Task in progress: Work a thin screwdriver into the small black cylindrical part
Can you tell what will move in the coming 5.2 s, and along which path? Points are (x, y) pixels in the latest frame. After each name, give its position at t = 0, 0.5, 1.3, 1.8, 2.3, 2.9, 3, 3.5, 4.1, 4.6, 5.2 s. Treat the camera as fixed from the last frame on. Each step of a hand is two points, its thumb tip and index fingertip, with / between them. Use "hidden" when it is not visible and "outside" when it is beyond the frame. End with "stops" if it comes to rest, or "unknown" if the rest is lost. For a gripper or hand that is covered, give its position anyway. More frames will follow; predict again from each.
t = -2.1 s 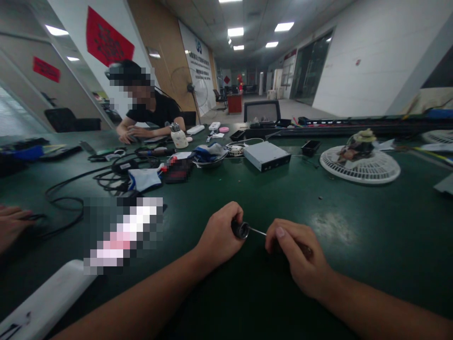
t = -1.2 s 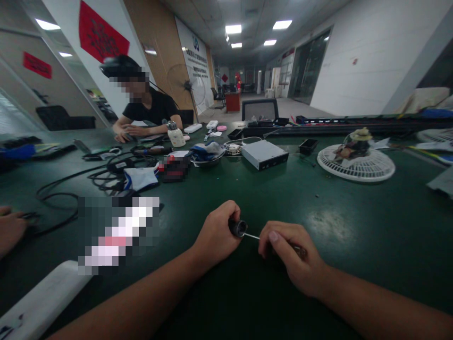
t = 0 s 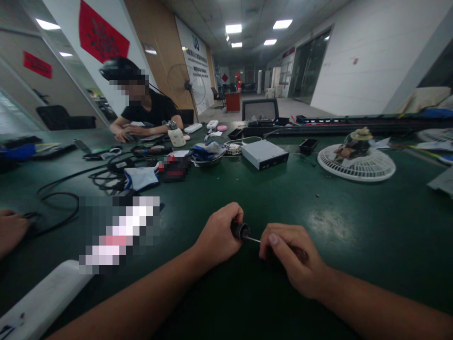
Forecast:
black cylindrical part: (240, 230) (236, 223) (236, 211) (244, 229) (244, 231) (244, 232) (244, 232) (244, 233) (243, 233) (241, 225) (231, 216)
thin screwdriver with amber handle: (277, 247) (286, 229) (283, 221) (285, 221) (286, 221) (285, 224) (285, 223) (284, 225) (285, 225) (278, 235) (275, 238)
small round black insert: hidden (259, 243) (264, 227) (257, 228) (257, 230) (256, 232) (256, 232) hidden hidden hidden hidden
left hand: (238, 231)/(237, 227) (239, 224)/(235, 219) (246, 216)/(244, 206) (254, 236)/(247, 224) (254, 237)/(249, 226) (252, 238)/(250, 227) (251, 238)/(249, 227) (248, 237)/(248, 228) (250, 238)/(248, 228) (246, 232)/(245, 221) (236, 219)/(232, 211)
right hand: (269, 235)/(263, 259) (276, 223)/(270, 234) (266, 229)/(275, 225) (262, 230)/(278, 226) (261, 230)/(277, 226) (262, 235)/(278, 231) (262, 234)/(278, 231) (260, 235)/(278, 233) (261, 234)/(278, 233) (263, 240)/(270, 245) (271, 230)/(251, 232)

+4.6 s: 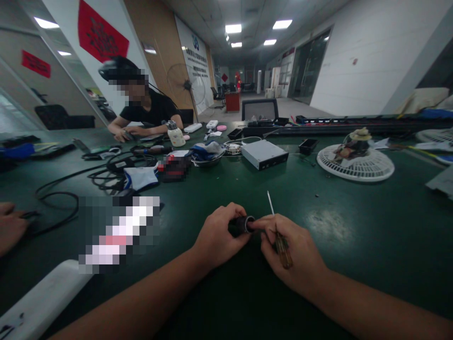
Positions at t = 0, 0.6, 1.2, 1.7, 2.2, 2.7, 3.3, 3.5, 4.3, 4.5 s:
black cylindrical part: (241, 225) (231, 216) (235, 222) stops
thin screwdriver with amber handle: (278, 234) (275, 237) (274, 235) (274, 241) (273, 242) (276, 243) (277, 238) (275, 235) (276, 236) (275, 243)
left hand: (246, 231)/(245, 220) (236, 218)/(232, 210) (238, 225)/(237, 218) stops
right hand: (263, 239)/(270, 244) (271, 229)/(251, 232) (267, 228)/(253, 232) (266, 233)/(252, 242) (265, 233)/(251, 241) (266, 233)/(254, 244) (268, 228)/(258, 243) (267, 229)/(256, 239) (267, 227)/(261, 243) (266, 230)/(261, 249)

